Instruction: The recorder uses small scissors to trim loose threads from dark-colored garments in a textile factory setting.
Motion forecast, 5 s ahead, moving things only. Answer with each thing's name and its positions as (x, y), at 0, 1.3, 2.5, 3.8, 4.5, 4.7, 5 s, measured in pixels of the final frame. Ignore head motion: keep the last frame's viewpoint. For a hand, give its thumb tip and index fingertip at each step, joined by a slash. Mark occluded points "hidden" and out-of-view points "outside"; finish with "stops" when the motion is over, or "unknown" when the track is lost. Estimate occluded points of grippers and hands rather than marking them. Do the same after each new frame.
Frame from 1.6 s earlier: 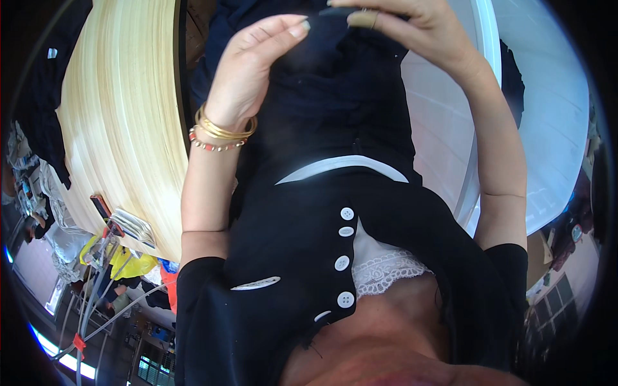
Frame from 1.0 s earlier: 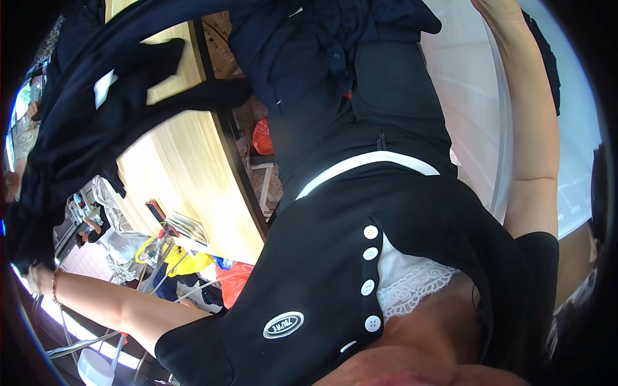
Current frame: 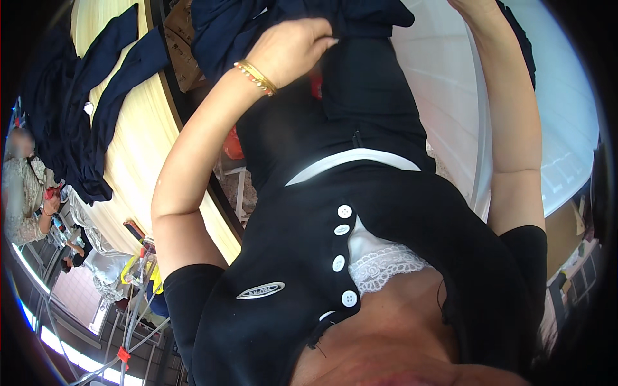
small thread scissors: hidden outside outside (313, 16) outside outside outside
navy long-sleeved garment: (280, 24) (267, 23) (272, 25) (301, 38) (318, 10) (319, 9) (328, 12)
left hand: (331, 41)/(325, 37) (235, 13)/(251, 2) (230, 17)/(242, 4) (268, 13)/outside (306, 42)/(315, 20) (301, 40)/(309, 21) (297, 27)/(306, 12)
right hand: outside outside outside (328, 26)/(288, 1) outside outside outside

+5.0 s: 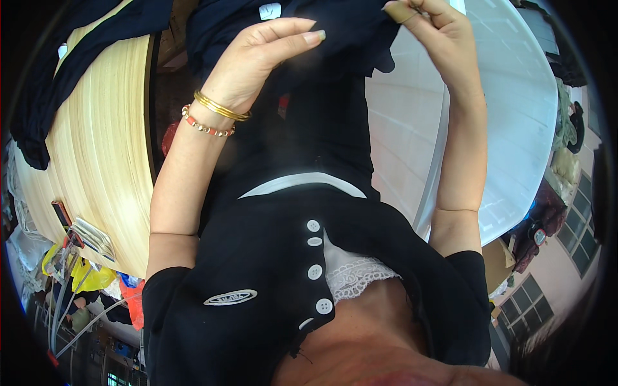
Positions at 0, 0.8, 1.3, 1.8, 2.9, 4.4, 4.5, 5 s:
small thread scissors: (409, 5) (354, 13) hidden hidden hidden (462, 99) (452, 87) (369, 66)
navy long-sleeved garment: (323, 39) (299, 48) (44, 102) (64, 55) stops
navy long-sleeved garment: hidden hidden (369, 24) (369, 24) (284, 52) (330, 58) (319, 63) (319, 73)
left hand: (312, 44)/(321, 34) (291, 29)/(304, 17) unknown
right hand: (386, 9)/(395, 13) (373, 28)/(360, 8) outside outside outside (442, 106)/(448, 90) (429, 96)/(432, 71) (367, 80)/(359, 45)

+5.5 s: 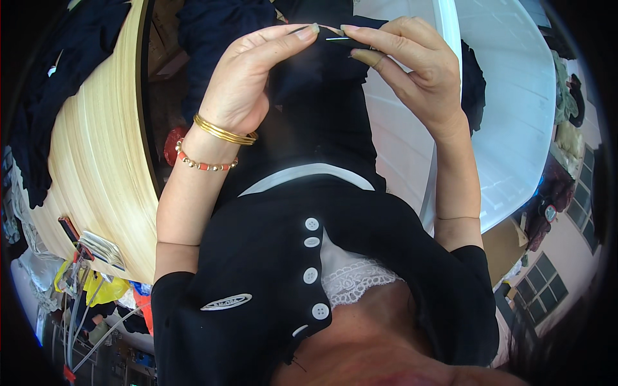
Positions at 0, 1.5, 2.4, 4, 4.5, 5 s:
small thread scissors: (353, 42) (317, 43) (416, 6) (313, 53) (505, 42) (446, 74)
navy long-sleeved garment: (309, 58) (287, 67) (316, 49) (274, 55) (46, 92) (82, 28)
left hand: (304, 35)/(318, 27) (277, 56)/(291, 42) (264, 61)/(285, 47) (269, 62)/(288, 49) unknown
right hand: (359, 57)/(344, 27) (324, 58)/(301, 34) (395, 9)/outside (318, 57)/(303, 33) (464, 15)/outside (436, 65)/(424, 64)

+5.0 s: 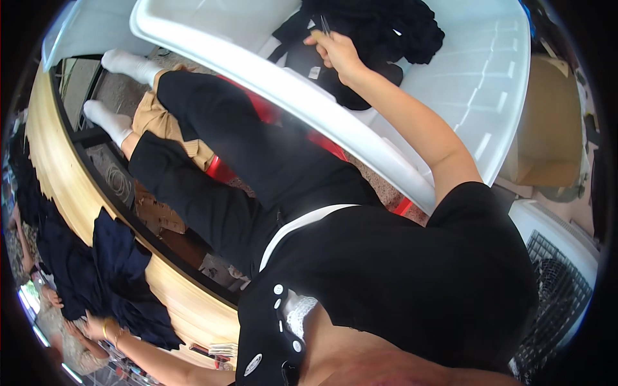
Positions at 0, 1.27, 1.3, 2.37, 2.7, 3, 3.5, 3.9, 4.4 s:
small thread scissors: (325, 27) (316, 79) (316, 79) (311, 25) (304, 24) hidden hidden hidden (348, 54)
bunch of navy garments: (362, 39) (362, 39) (362, 39) (310, 35) outside (329, 23) (341, 17) (316, 35) (318, 33)
left hand: (80, 285)/(73, 286) (274, 75)/(269, 83) (275, 77)/(270, 83) (282, 70)/(259, 17) (270, 72)/(238, 19) (249, 85)/(247, 51) (247, 55)/(234, 41) (236, 79)/(232, 59) (253, 75)/(254, 51)
right hand: (309, 34)/(304, 45) (312, 86)/(316, 87) (310, 85)/(314, 86) (296, 29)/(290, 36) (281, 26)/(265, 43) (313, 43)/(305, 49) (374, 94)/(374, 92) (359, 84)/(360, 81) (337, 59)/(329, 62)

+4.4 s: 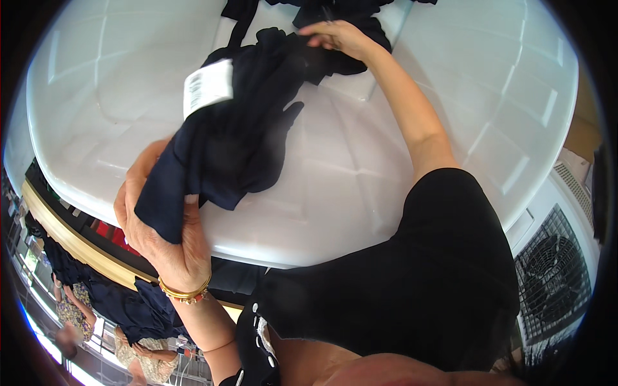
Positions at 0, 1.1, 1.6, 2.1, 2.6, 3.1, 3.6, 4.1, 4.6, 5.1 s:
small thread scissors: (328, 19) (155, 44) outside outside (163, 115) outside outside outside (62, 331) outside
bunch of navy garments: (237, 130) (208, 146) (202, 117) (228, 110) (199, 105) (222, 129) (225, 143) (238, 108) (250, 61) (179, 94)
left hand: (191, 188)/(171, 158) (189, 199)/(162, 178) (199, 210)/(189, 187) (206, 198)/(186, 166) (206, 186)/(154, 149) (194, 210)/(170, 188) (166, 226)/(144, 197) (178, 179)/(104, 156) (162, 186)/(152, 177) (113, 200)/(77, 180)
right hand: (314, 29)/(304, 35) (143, 81)/(137, 126) outside outside (127, 191)/(144, 219) outside/(229, 8) outside outside outside/(151, 384) outside

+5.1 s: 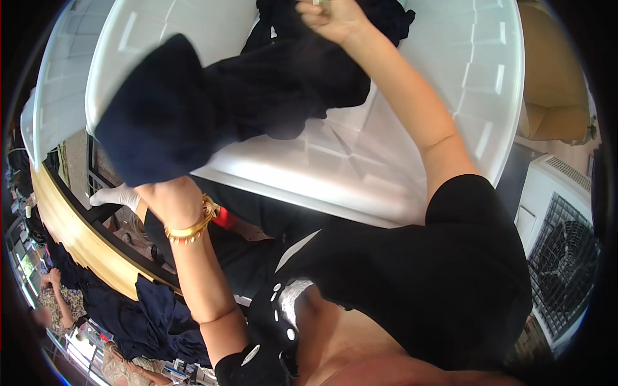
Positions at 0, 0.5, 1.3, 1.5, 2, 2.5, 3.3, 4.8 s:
small thread scissors: (319, 4) (348, 25) (370, 44) (346, 46) (315, 47) (312, 45) (316, 33) hidden
bunch of navy garments: (212, 106) (186, 195) (239, 190) (260, 178) stops
left hand: (162, 144)/(137, 123) (137, 330)/(133, 324) (181, 347)/(177, 351) (153, 347)/(143, 344) (212, 128)/(209, 127) (218, 145)/(215, 140) (218, 132)/(204, 84) unknown
right hand: outside (370, 20)/(363, 17) (359, 51)/(359, 51) (337, 53)/(337, 55) (314, 53)/(313, 52) (311, 53)/(309, 48) (303, 35)/(290, 32) (354, 50)/(360, 56)

